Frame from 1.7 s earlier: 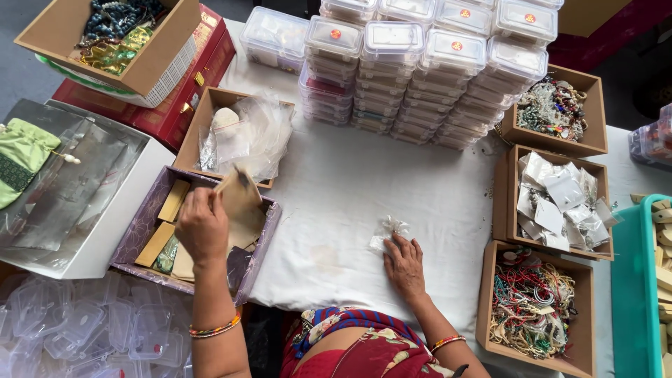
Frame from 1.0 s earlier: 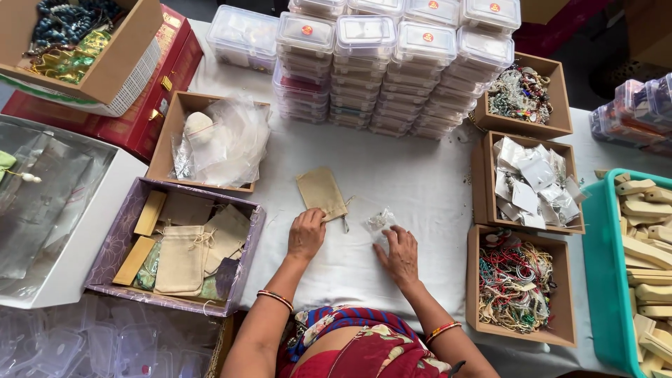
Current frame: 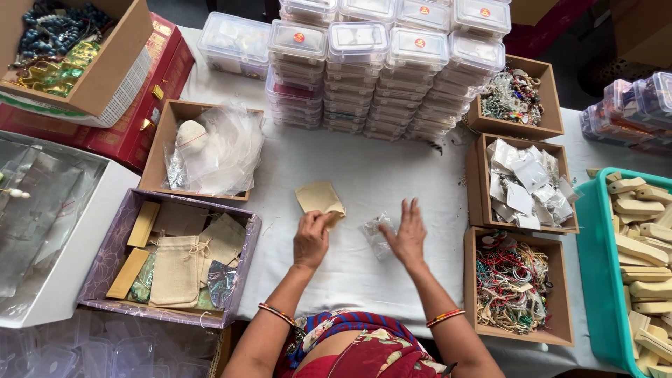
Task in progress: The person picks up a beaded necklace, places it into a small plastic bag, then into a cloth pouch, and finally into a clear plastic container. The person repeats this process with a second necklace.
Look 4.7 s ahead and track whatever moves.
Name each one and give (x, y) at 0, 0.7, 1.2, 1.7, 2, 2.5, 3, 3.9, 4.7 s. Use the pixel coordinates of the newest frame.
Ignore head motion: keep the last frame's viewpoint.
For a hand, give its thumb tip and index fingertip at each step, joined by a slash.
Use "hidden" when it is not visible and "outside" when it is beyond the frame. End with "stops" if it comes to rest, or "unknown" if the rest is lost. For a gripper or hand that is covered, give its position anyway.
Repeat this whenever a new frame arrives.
beige cloth pouch: (320, 201) (325, 201) (322, 199) (332, 195) (336, 200) (352, 209) (364, 217) (366, 224) (368, 217)
small plastic bag with necklace: (377, 233) (339, 234) (339, 224) (340, 233) (342, 240) (347, 239) (362, 243) hidden hidden
left hand: (323, 228)/(327, 213) (328, 235)/(336, 218) (328, 230)/(331, 216) (328, 230)/(327, 216) (331, 229)/(329, 223) (333, 227)/(329, 215) (358, 246)/(350, 224) (354, 249)/(354, 231) (360, 218)/(355, 217)
right hand: (382, 227)/(408, 197) (348, 238)/(343, 227) (337, 223)/(351, 204) (345, 223)/(349, 216) (350, 223)/(354, 220) (356, 227)/(357, 215) (371, 236)/(374, 227) (365, 256)/(373, 233) (386, 228)/(385, 221)

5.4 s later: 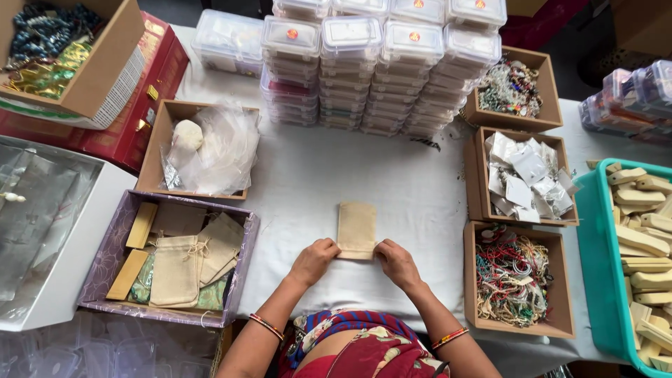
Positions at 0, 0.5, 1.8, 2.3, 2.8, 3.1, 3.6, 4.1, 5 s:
beige cloth pouch: (356, 230) (356, 220) (356, 237) (359, 245) (353, 244) (352, 254) (357, 258) (359, 247) (366, 244)
left hand: (333, 252)/(335, 250) (349, 244)/(358, 230) (342, 254)/(346, 250) (349, 233)/(351, 230) (349, 235)/(344, 231) (350, 246)/(344, 240) (357, 247)/(352, 245) (324, 241)/(325, 230) (91, 357)/outside
right hand: (380, 252)/(377, 248) (360, 249)/(358, 247) (370, 253)/(364, 250) (374, 236)/(366, 231) (365, 231)/(362, 223) (368, 243)/(367, 237) (366, 245)/(369, 244) (367, 245)/(365, 241) (374, 241)/(378, 238)

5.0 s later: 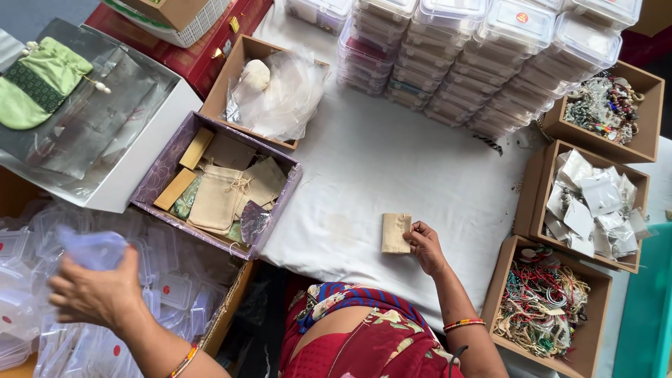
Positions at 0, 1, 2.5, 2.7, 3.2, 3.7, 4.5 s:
beige cloth pouch: (396, 233) (358, 214) (363, 217) (359, 215) hidden hidden hidden
clear plastic lidded container: (92, 250) (362, 205) (364, 210) (364, 208) (370, 214) (372, 209) (367, 212)
left hand: (133, 255)/(72, 258) (359, 229)/(352, 198) (360, 229)/(349, 195) (354, 233)/(353, 200) (355, 221)/(364, 211) (357, 217)/(365, 208) (353, 227)/(363, 211)
right hand: (405, 232)/(410, 230) (378, 218)/(369, 209) (378, 215)/(387, 193) (376, 229)/(376, 210) (346, 289)/(339, 274) (383, 306)/(383, 299) (374, 234)/(376, 210)

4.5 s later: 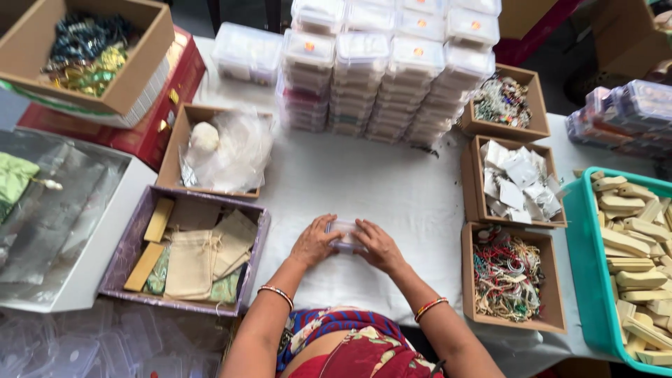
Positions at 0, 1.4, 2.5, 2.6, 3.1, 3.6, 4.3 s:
clear plastic lidded container: (344, 235) (477, 57) (482, 46) stops
green beaded necklace: hidden hidden hidden hidden hidden (520, 90) (364, 227)
left hand: (336, 252)/(341, 235) (339, 243)/(334, 227) (327, 239)/(324, 224) (324, 241)/(322, 225) (324, 246)/(320, 231) (324, 243)/(321, 230) (315, 229)/(313, 217)
right hand: (357, 253)/(353, 231) (482, 80)/(484, 57) (497, 127)/(497, 125) (497, 119)/(498, 118) (475, 119)/(482, 114) (524, 72)/(526, 72) (407, 203)/(409, 198)

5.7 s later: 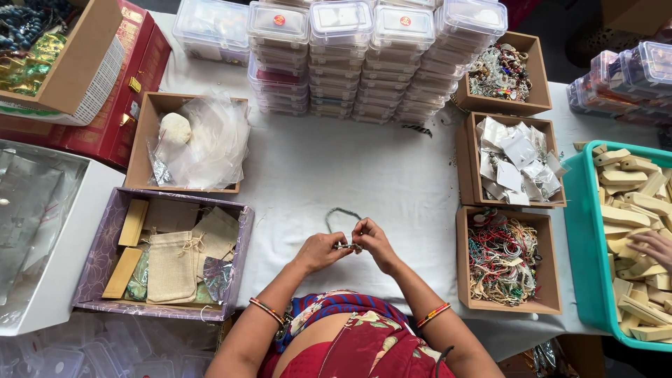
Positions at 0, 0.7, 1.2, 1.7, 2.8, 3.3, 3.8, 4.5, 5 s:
green beaded necklace: (342, 226) (345, 212) (348, 211) (357, 212) (354, 220) (352, 212) (348, 211) (350, 213) (355, 212)
left hand: (348, 249)/(342, 245) (321, 212)/(314, 198) (336, 242)/(328, 212) (320, 220)/(323, 207) (329, 242)/(329, 223) (345, 244)/(340, 213) (328, 233)/(324, 220) (209, 163)/(197, 153) (328, 220)/(325, 211)
right hand: (356, 239)/(356, 233) (375, 212)/(378, 199) (373, 223)/(376, 204) (391, 210)/(393, 205) (381, 218)/(388, 204) (355, 234)/(363, 206) (351, 231)/(359, 203) (382, 222)/(390, 204) (389, 216)/(387, 210)

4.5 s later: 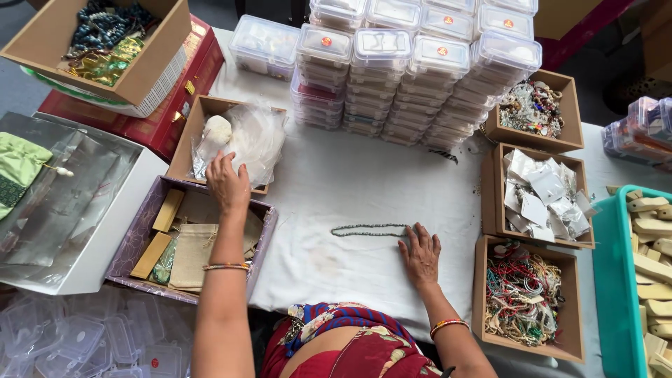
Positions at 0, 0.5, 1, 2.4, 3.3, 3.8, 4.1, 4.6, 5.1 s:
green beaded necklace: (370, 230) (374, 230) (366, 231) (365, 220) (368, 224) (372, 226) (371, 226) (372, 228) (354, 241)
left hand: (245, 166)/(236, 156) (348, 233)/(346, 224) (357, 229)/(359, 231) (363, 211)/(372, 215) (374, 228)/(370, 229) (369, 225)/(371, 231) (371, 231)/(370, 233) (368, 232)/(366, 220) (357, 232)/(353, 222)
right hand: (400, 243)/(410, 226) (408, 238)/(406, 231) (372, 226)/(375, 221) (371, 231)/(374, 228) (375, 229)/(379, 228) (378, 228)/(380, 224) (377, 230)/(373, 213) (373, 233)/(372, 224) (359, 240)/(352, 225)

